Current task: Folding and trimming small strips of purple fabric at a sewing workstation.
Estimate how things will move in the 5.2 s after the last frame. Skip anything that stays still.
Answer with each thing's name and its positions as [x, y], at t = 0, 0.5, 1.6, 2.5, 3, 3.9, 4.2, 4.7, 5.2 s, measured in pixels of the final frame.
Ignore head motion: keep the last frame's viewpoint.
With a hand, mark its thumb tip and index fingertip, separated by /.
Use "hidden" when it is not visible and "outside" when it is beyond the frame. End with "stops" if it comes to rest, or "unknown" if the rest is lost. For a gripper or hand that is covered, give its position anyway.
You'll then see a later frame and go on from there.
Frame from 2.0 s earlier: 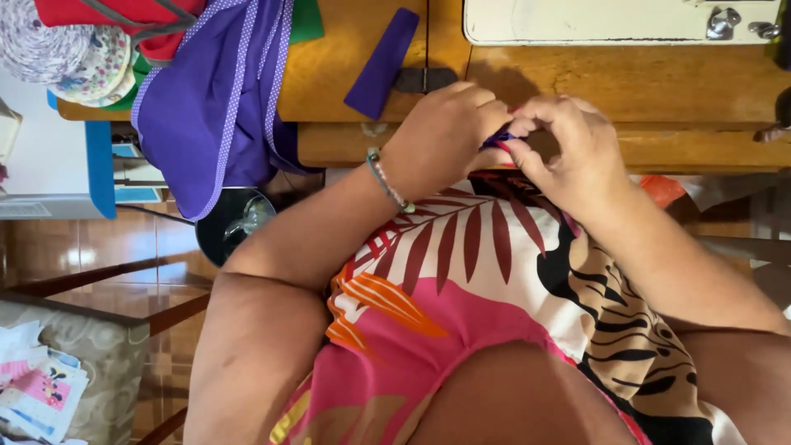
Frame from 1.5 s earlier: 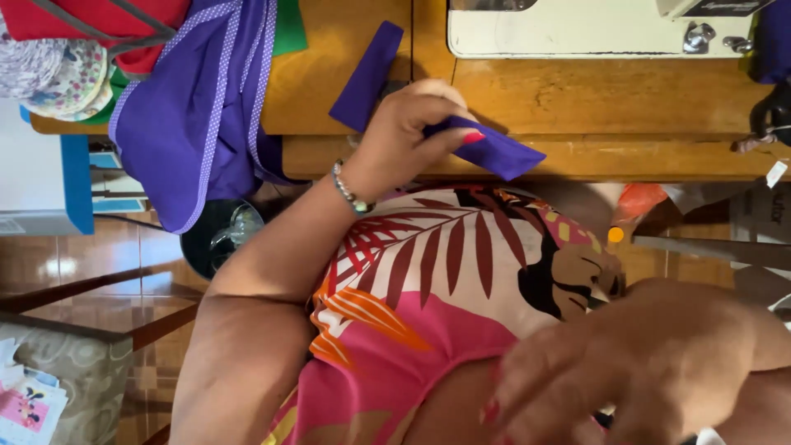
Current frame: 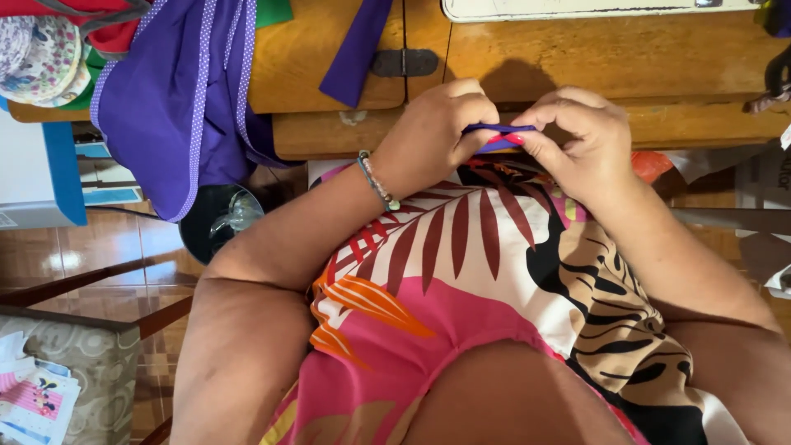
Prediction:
left hand: [499, 130]/[487, 133] [503, 139]/[487, 135] [489, 136]/[471, 145] [484, 137]/[480, 135] [481, 131]/[466, 138] [473, 136]/[473, 137] [477, 135]/[469, 134] [477, 134]/[466, 132] [473, 114]/[482, 111]
right hand: [508, 133]/[516, 124] [508, 131]/[515, 122] [502, 138]/[513, 135] [507, 134]/[512, 130] [511, 133]/[518, 127] [501, 134]/[501, 132] [504, 135]/[507, 127] [507, 135]/[509, 128] [511, 126]/[513, 120]

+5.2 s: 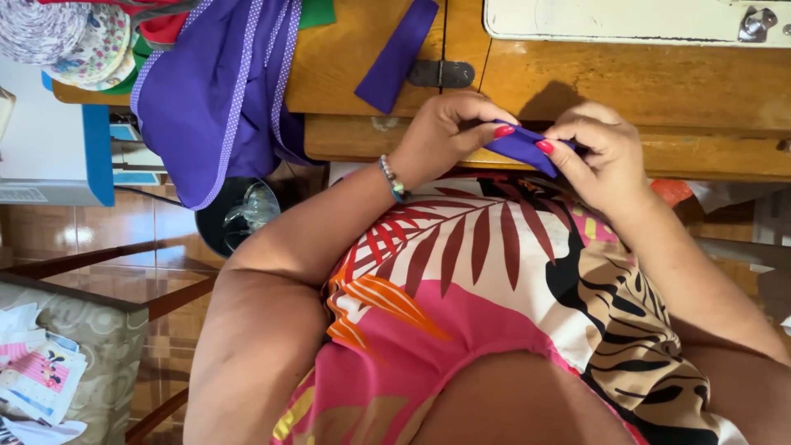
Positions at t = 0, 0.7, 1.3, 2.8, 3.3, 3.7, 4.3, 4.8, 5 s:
purple fabric strip: [522, 146] [509, 135] [507, 135] [517, 159] [516, 158] [526, 115] [536, 103] [535, 95] [534, 93]
left hand: [507, 129]/[516, 126] [492, 98]/[494, 103] [483, 94]/[479, 108] [508, 135]/[511, 133] [511, 133]/[511, 133] [496, 81]/[489, 103] [494, 81]/[502, 106] [535, 161]/[548, 111] [538, 164]/[550, 107]
right hand: [542, 143]/[545, 137] [539, 142]/[542, 133] [545, 142]/[544, 142] [543, 142]/[550, 147] [541, 139]/[547, 145] [564, 108]/[565, 111] [565, 86]/[575, 86] [574, 81]/[581, 80] [573, 75]/[592, 80]

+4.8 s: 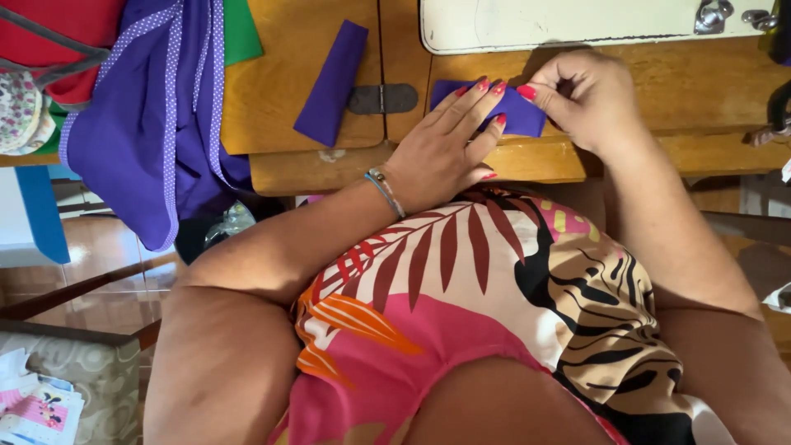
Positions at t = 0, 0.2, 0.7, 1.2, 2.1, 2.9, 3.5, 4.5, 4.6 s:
purple fabric strip: [487, 109] [486, 107] [486, 104] [488, 101] [482, 104] [467, 104] [465, 21] [500, 24] [498, 7]
purple fabric strip: [331, 84] [331, 84] [331, 84] [331, 84] [340, 62] [358, 41] [368, 39] [497, 6] outside
left hand: [494, 178]/[500, 128] [496, 181]/[501, 124] [506, 186]/[509, 110] [480, 189]/[492, 107] [369, 101]/[349, 58] [394, 94]/[372, 48] [370, 92]/[368, 51] outside outside
right hand: [526, 91]/[532, 91] [524, 86]/[543, 91] [521, 124]/[509, 107] [517, 166]/[510, 105] [537, 158]/[549, 80] [501, 144]/[488, 115] [473, 88]/[475, 30] [530, 5]/outside outside

